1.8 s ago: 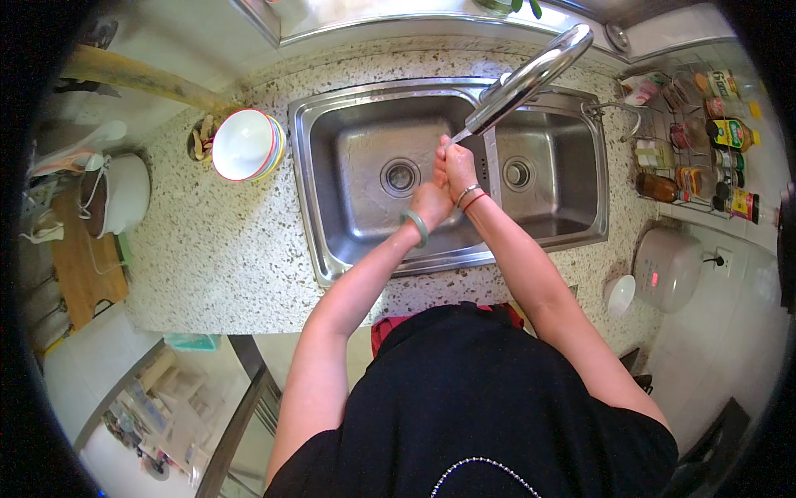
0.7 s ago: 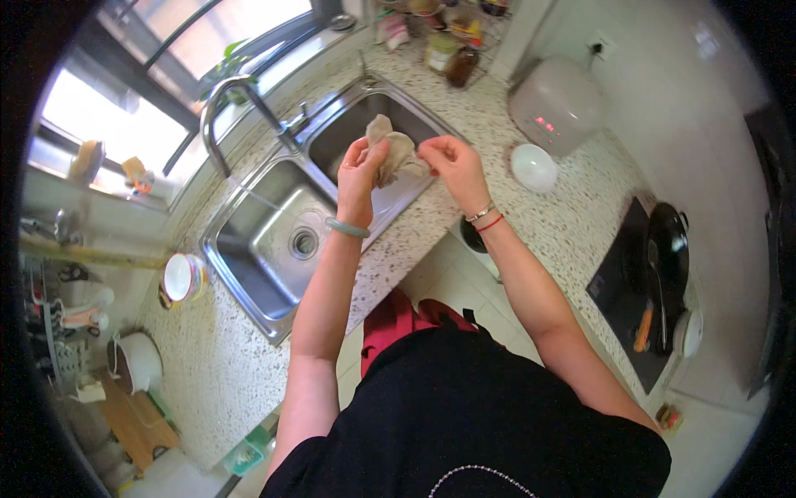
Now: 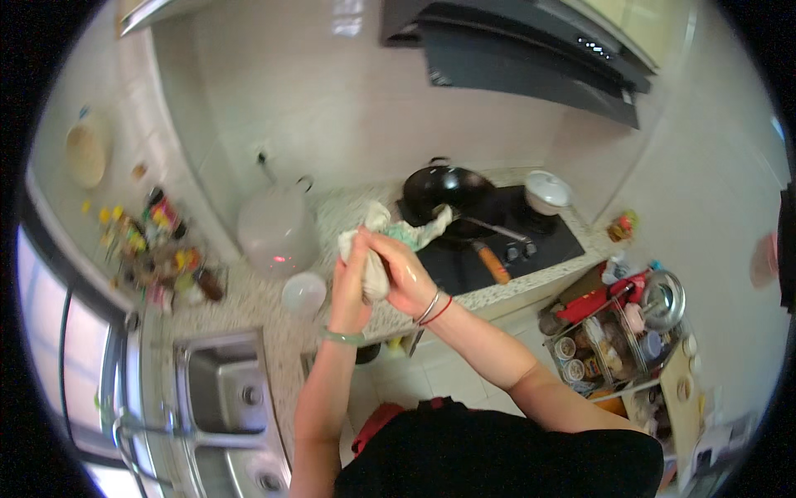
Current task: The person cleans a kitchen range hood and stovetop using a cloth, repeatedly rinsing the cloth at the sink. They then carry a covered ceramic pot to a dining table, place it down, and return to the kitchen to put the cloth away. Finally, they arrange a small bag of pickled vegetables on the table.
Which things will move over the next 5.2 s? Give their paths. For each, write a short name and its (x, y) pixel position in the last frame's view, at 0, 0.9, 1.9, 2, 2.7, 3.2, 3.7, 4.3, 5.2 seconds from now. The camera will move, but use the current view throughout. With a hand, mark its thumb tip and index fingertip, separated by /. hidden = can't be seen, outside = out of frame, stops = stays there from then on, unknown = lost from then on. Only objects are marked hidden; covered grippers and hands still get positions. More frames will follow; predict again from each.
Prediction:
white cleaning cloth: (371, 259) (592, 120) (590, 110) (580, 116) (497, 157) (462, 94) (450, 41) (461, 37) (507, 34)
left hand: (354, 237)/(372, 231) (599, 110)/(603, 113) (595, 105)/(590, 100) (588, 115)/(579, 107) (483, 128)/(485, 137) (447, 97)/(461, 98) (441, 52)/(450, 47) (453, 51)/(463, 50) (504, 60)/(510, 55)
right hand: (371, 232)/(355, 236) (608, 97)/(621, 74) (609, 93)/(608, 85) (601, 123)/(599, 117) (510, 142)/(499, 147) (467, 77)/(470, 73) (458, 36)/(464, 35) (463, 42)/(474, 36) (502, 54)/(510, 41)

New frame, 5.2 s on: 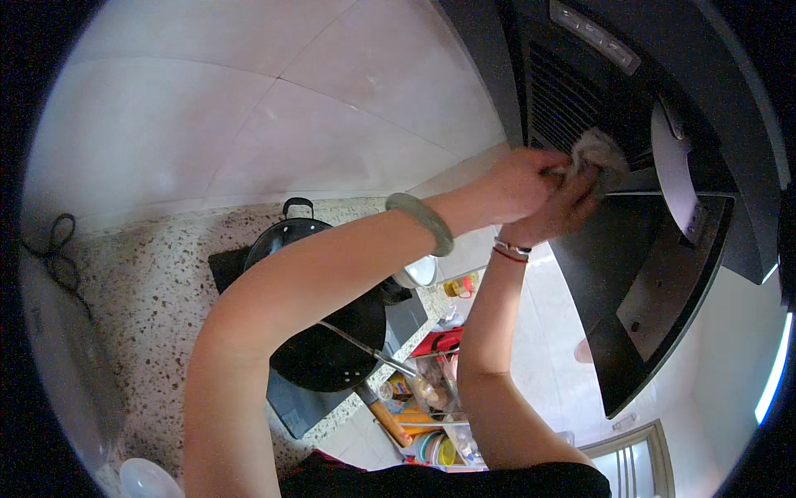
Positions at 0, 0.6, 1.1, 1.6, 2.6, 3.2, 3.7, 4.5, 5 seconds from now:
white cleaning cloth: (597, 156) (527, 84) (569, 135) (571, 169) (553, 161) (513, 124) (522, 93) (473, 106) (570, 126)
left hand: (559, 182)/(564, 172) (512, 120)/(518, 122) (550, 148)/(553, 154) (553, 175)/(559, 174) (555, 187)/(553, 171) (507, 145)/(498, 125) (516, 107)/(509, 91) (458, 188)/(467, 136) (560, 174)/(567, 140)
right hand: (555, 158)/(586, 159) (527, 88)/(541, 95) (547, 138)/(561, 133) (561, 166)/(551, 152) (545, 153)/(556, 150) (506, 118)/(511, 120) (519, 90)/(514, 87) (482, 105)/(480, 75) (570, 154)/(558, 126)

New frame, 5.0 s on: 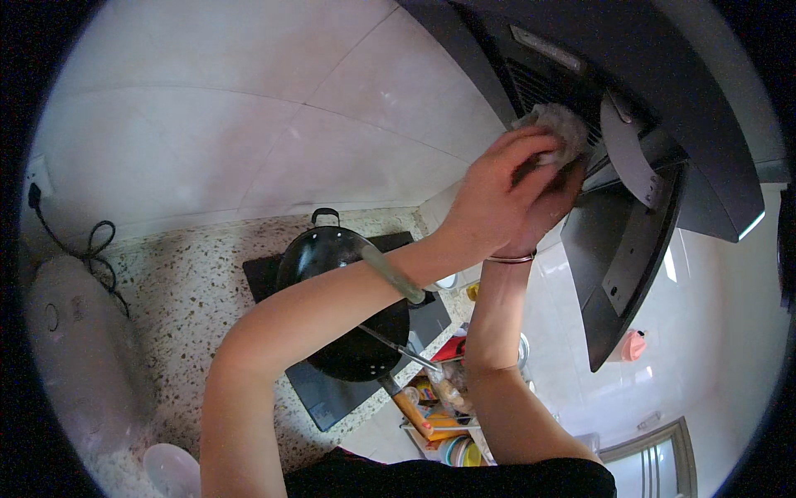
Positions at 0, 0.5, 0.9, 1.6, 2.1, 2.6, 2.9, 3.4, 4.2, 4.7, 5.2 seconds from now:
white cleaning cloth: (557, 129) (515, 85) (570, 120) (567, 121) (575, 141) (531, 112) (556, 159) (512, 140) (450, 53) (486, 132) (479, 95)
left hand: (547, 171)/(552, 142) (521, 140)/(524, 105) (559, 178)/(567, 133) (554, 182)/(564, 140) (579, 196)/(586, 159) (535, 171)/(536, 137) (559, 207)/(567, 177) (503, 169)/(492, 143) (410, 70)/(427, 62) (470, 133)/(462, 117) (463, 103)/(447, 88)
right hand: (563, 154)/(551, 130) (531, 95)/(521, 86) (560, 121)/(550, 108) (567, 131)/(560, 121) (578, 164)/(572, 157) (533, 121)/(527, 117) (562, 166)/(561, 164) (517, 127)/(510, 127) (467, 59)/(467, 56) (499, 126)/(497, 112) (497, 86)/(489, 87)

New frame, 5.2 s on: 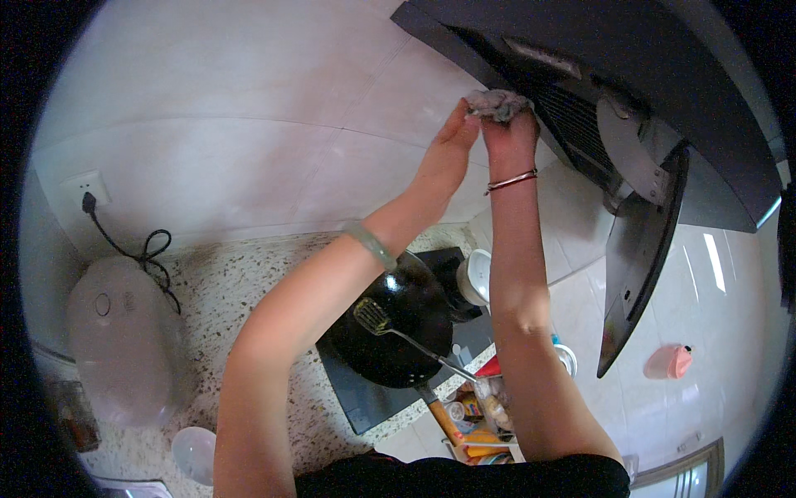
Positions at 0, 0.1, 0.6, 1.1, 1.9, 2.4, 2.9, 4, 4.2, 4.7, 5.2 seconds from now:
white cleaning cloth: (496, 105) (470, 88) (387, 112) (481, 254) (609, 306) (625, 274) (610, 258) (630, 236) (628, 229) (628, 224) (625, 199)
left hand: (474, 115)/(462, 102) (447, 111)/(436, 97) (342, 115)/(360, 100) (467, 236)/(446, 203) (556, 286)/(545, 257) (576, 310)/(554, 267) (577, 317)/(552, 274) (566, 319)/(563, 277) (565, 313)/(558, 271) (582, 326)/(568, 280) (584, 345)/(559, 294)
right hand: (513, 93)/(505, 96) (484, 75)/(477, 76) (425, 95)/(396, 81) (503, 225)/(490, 218) (620, 304)/(617, 283) (609, 281)/(628, 273) (599, 268)/(614, 261) (619, 246)/(616, 224) (616, 235)/(617, 220) (616, 234)/(632, 219) (619, 210)/(627, 199)

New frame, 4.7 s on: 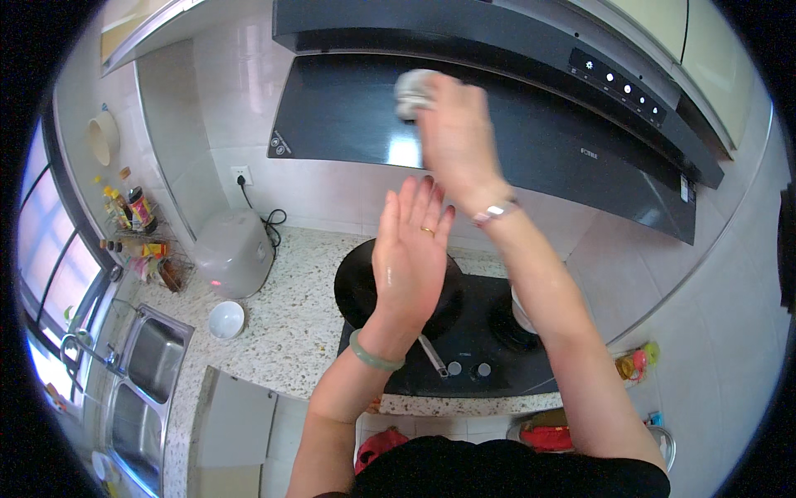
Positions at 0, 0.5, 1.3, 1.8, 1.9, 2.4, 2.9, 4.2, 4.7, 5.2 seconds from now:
white cleaning cloth: (415, 93) (481, 87) (505, 156) (630, 179) (568, 165) (579, 121) (677, 186) (634, 200) (666, 208) (426, 140)
left hand: (389, 196)/(421, 177) (373, 206)/(402, 186) (465, 216)/(490, 199) (558, 227)/(567, 218) (543, 225)/(557, 211) (539, 221)/(552, 208) (588, 220)/(591, 212) (632, 231)/(638, 224) (606, 239)/(610, 227) (400, 210)/(428, 191)
right hand: (434, 112)/(432, 88) (503, 105)/(487, 86) (515, 187)/(507, 162) (629, 197)/(629, 182) (576, 189)/(574, 168) (593, 142)/(586, 126) (673, 194)/(670, 188) (646, 224)/(648, 210) (663, 223)/(667, 209) (425, 183)/(422, 149)

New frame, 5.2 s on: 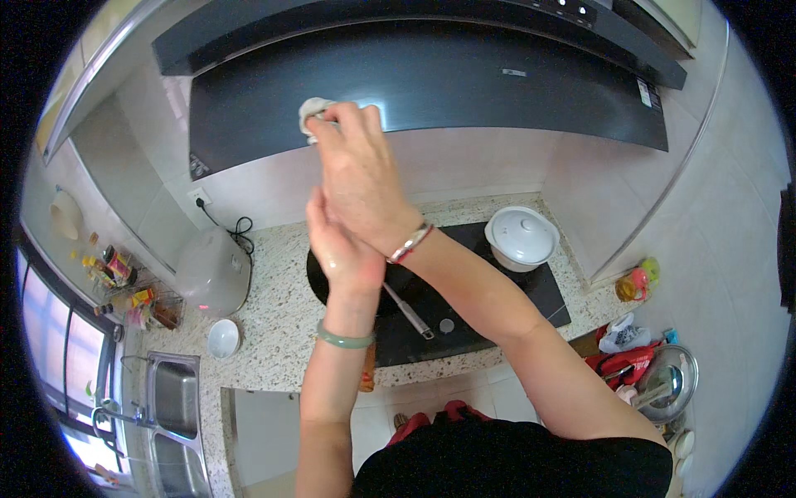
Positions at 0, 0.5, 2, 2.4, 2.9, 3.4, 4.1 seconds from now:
white cleaning cloth: (316, 117) (201, 297) (161, 463) (177, 463) (185, 465) (190, 467) hidden
left hand: (317, 192)/(342, 164) (181, 316)/(188, 285) (149, 462)/(155, 457) (164, 461)/(171, 454) (178, 464)/(180, 458) (181, 464)/(184, 459) (182, 465)/(186, 463)
right hand: (329, 159)/(315, 128) (198, 277)/(190, 279) (151, 457)/(153, 458) (161, 457)/(167, 455) (166, 461)/(171, 460) (170, 461)/(175, 460) (173, 471)/(177, 469)

